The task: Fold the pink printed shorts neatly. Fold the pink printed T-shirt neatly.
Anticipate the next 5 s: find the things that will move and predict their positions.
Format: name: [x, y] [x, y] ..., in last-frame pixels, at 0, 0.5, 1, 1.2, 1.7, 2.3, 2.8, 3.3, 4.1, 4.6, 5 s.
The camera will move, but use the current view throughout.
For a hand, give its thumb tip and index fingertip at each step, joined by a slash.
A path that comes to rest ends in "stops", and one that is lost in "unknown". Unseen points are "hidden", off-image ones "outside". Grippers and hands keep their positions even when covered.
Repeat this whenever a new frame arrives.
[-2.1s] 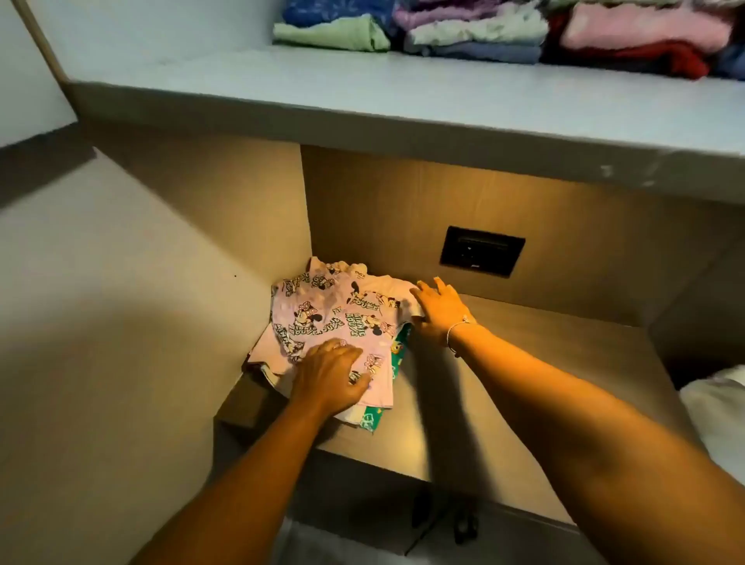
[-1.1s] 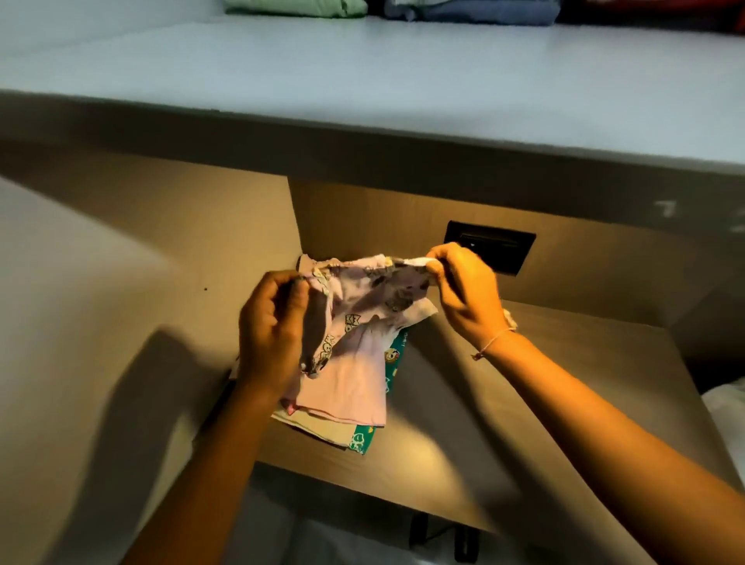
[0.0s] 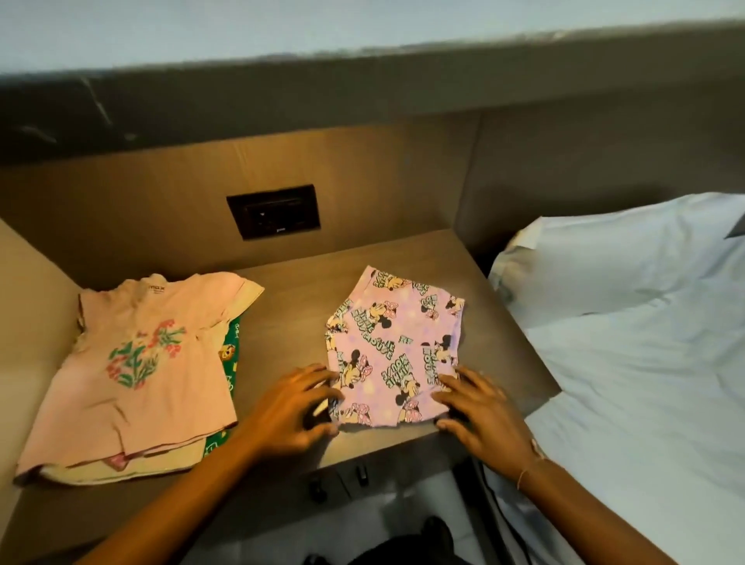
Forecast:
pink Minnie Mouse printed shorts: [392, 350] [404, 370] [412, 362] [407, 361] [392, 373] [394, 381] [383, 374] [504, 338] [479, 361] stops
pink floral printed T-shirt: [142, 363] [142, 363] [142, 363] [142, 363] [142, 363] [142, 363] [142, 363] [142, 363] [142, 363] [131, 376] [121, 377]
left hand: [340, 428]/[346, 396] [340, 340]/[346, 348] [403, 390]/[385, 357] [378, 360]/[385, 328] [371, 452]/[382, 402] [376, 348]/[369, 330] [367, 383]/[353, 386] [475, 339]/[460, 331] [293, 384]/[258, 353] [166, 456]/[154, 446] [128, 437]/[125, 438]
right hand: [438, 420]/[433, 391] [460, 378]/[459, 373] [441, 390]/[438, 365] [434, 415]/[428, 385] [429, 446]/[409, 410] [412, 373]/[419, 355] [396, 389]/[405, 359] [501, 353]/[519, 336] [351, 350]/[344, 317] [210, 335]/[200, 328] [202, 308]/[197, 315]

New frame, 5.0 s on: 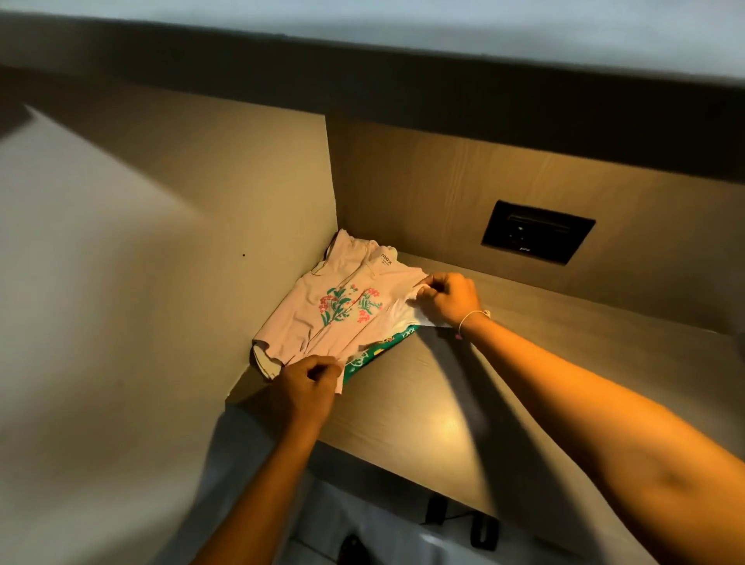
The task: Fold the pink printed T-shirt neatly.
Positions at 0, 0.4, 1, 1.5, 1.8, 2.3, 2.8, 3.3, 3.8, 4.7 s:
pink floral printed T-shirt: [340, 309] [367, 272] [588, 289] [558, 437] [540, 441] [546, 426] [548, 465] [531, 431] [529, 431] [554, 441]
left hand: [338, 364]/[338, 364] [301, 289]/[303, 288] [508, 185]/[510, 183] [468, 468]/[452, 456] [508, 411]/[501, 364] [454, 478]/[452, 433] [431, 472]/[430, 471] [453, 354]/[451, 345] [462, 368]/[462, 359] [508, 401]/[490, 380]
right hand: [423, 287]/[416, 290] [456, 238]/[447, 239] outside [638, 547]/[634, 537] [588, 443]/[607, 401] [604, 552]/[606, 492] outside [631, 421]/[631, 406] [610, 430]/[607, 411] [631, 503]/[606, 476]

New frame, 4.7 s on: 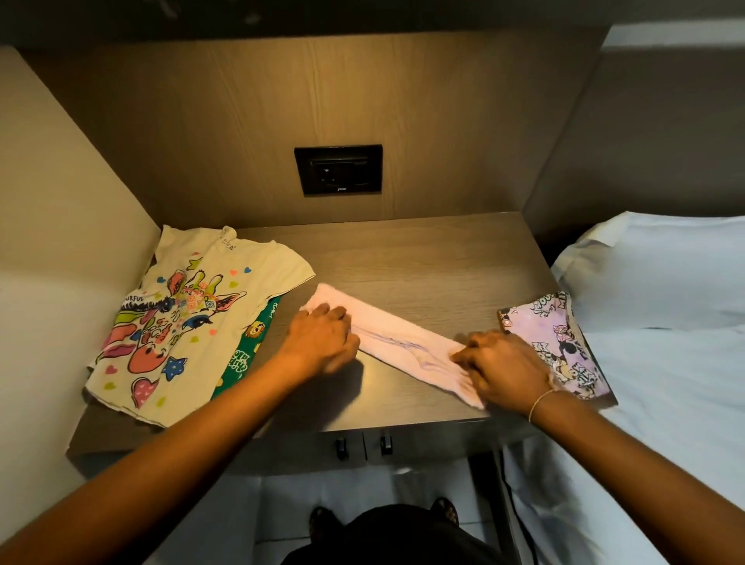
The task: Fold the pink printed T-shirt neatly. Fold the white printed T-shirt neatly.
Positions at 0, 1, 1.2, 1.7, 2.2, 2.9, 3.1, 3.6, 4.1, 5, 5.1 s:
pink floral printed T-shirt: [398, 345] [400, 341] [399, 347] [404, 360] [397, 342] [423, 324] [511, 313] [572, 340] [563, 346] hidden hidden
white giraffe printed T-shirt: [186, 320] [186, 320] [186, 320] [186, 320] [186, 320] [186, 320] [186, 320] [186, 320] [186, 320] [164, 309] [163, 310]
left hand: [355, 329]/[344, 317] [372, 438]/[374, 410] [381, 431]/[375, 422] [381, 322]/[377, 330] [364, 308]/[356, 315] [407, 319]/[398, 309] [487, 313]/[466, 290] [557, 354]/[539, 311] [547, 380]/[524, 317] [177, 393]/[168, 394] [185, 396]/[171, 395]
right hand: [463, 366]/[446, 354] [427, 429]/[413, 405] [428, 430]/[412, 414] [421, 326]/[422, 308] [418, 301]/[428, 291] [430, 330]/[439, 317] [513, 316]/[529, 302] [573, 335]/[593, 303] [562, 345]/[563, 308] [278, 292]/[276, 284] [276, 290]/[277, 285]

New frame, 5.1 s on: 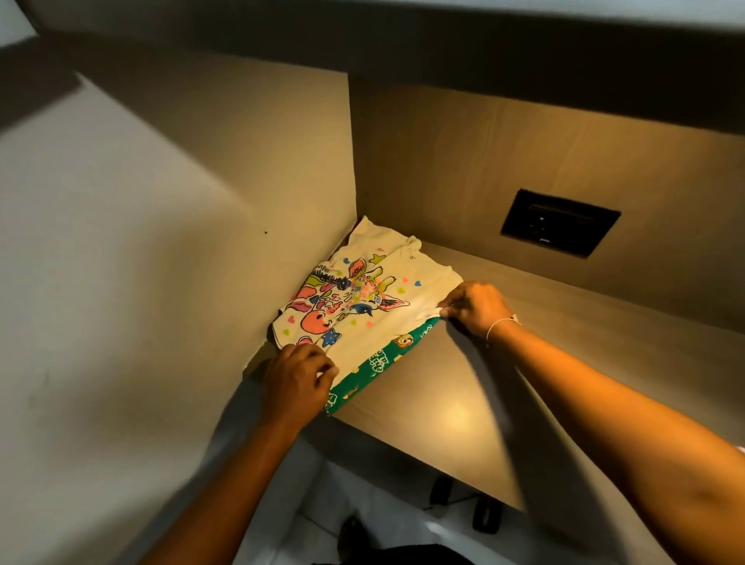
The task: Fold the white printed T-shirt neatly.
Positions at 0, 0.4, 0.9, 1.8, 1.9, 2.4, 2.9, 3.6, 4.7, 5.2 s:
white giraffe printed T-shirt: [359, 295] [357, 296] [365, 262] [611, 327] [562, 369] [535, 404] [541, 407] [545, 440] [537, 421] [525, 431]
left hand: [338, 372]/[327, 365] [327, 381]/[321, 376] [278, 273]/[278, 271] [490, 303]/[491, 303] [455, 372]/[454, 373] [501, 388]/[496, 347] [443, 486]/[453, 434] [450, 387]/[459, 382] [463, 353]/[470, 346] [452, 362]/[454, 362]
right hand: [441, 312]/[442, 307] [438, 301]/[438, 302] [480, 233]/[474, 233] outside [693, 489]/[687, 474] [599, 428]/[622, 392] outside/[612, 524] [681, 482]/[667, 463] [648, 434]/[651, 424] [659, 481]/[630, 456]

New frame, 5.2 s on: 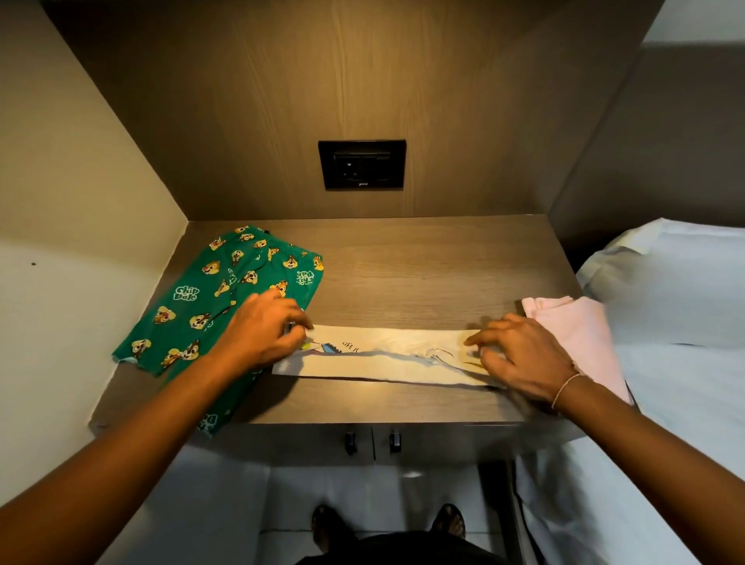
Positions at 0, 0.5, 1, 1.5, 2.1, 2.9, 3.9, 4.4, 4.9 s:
white giraffe printed T-shirt: [390, 355] [401, 352] [425, 342] [424, 339] [420, 363] [413, 333] [583, 337] stops
left hand: [305, 322]/[312, 322] [327, 309]/[326, 303] [411, 258]/[418, 243] [407, 437]/[409, 405] [393, 358]/[397, 363] [403, 327]/[390, 331] [574, 335]/[543, 294] [572, 376]/[552, 308] [255, 389]/[242, 371]
right hand: [478, 347]/[465, 338] [469, 360]/[468, 345] [445, 384]/[457, 386] [467, 437]/[452, 402] [446, 354]/[461, 367] [422, 328]/[432, 329] [600, 333]/[626, 316] [594, 346]/[593, 309] [330, 292]/[323, 271]

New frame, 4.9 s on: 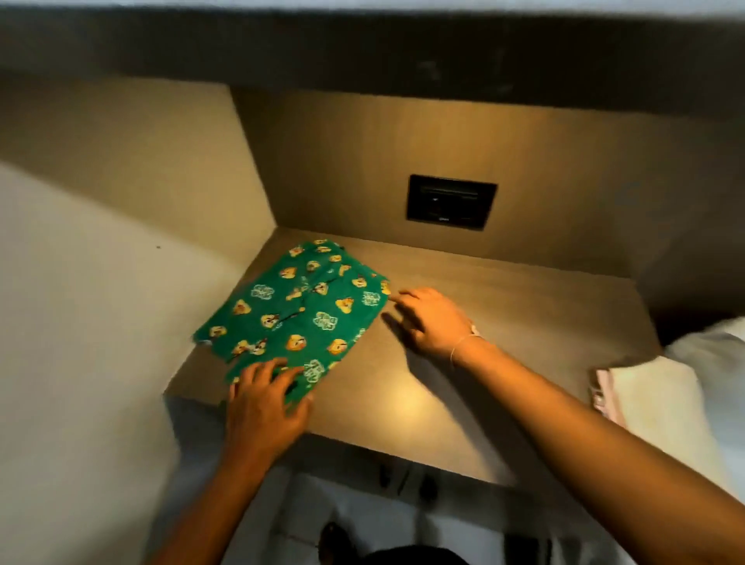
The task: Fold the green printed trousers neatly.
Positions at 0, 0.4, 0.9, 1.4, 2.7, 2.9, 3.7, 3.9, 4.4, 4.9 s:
green cartoon printed trousers: [300, 315] [305, 322] [383, 295] [466, 287] [454, 372] [451, 377] [467, 369] [468, 362] [456, 363] [440, 358]
left hand: [310, 399]/[299, 377] [256, 418]/[262, 409] [285, 262]/[292, 254] [309, 279]/[318, 268] [342, 435]/[345, 406] [326, 447]/[332, 427] [422, 278]/[420, 265] [444, 267]/[438, 245] [436, 356]/[435, 316] [398, 455]/[413, 396]
right hand: [396, 319]/[391, 297] [394, 310]/[391, 308] [475, 244]/[469, 243] [561, 356]/[556, 350] [498, 486]/[501, 459] [504, 482]/[506, 476] [545, 406]/[550, 402] [548, 390]/[558, 380] [487, 427]/[488, 408] [445, 484]/[448, 426]

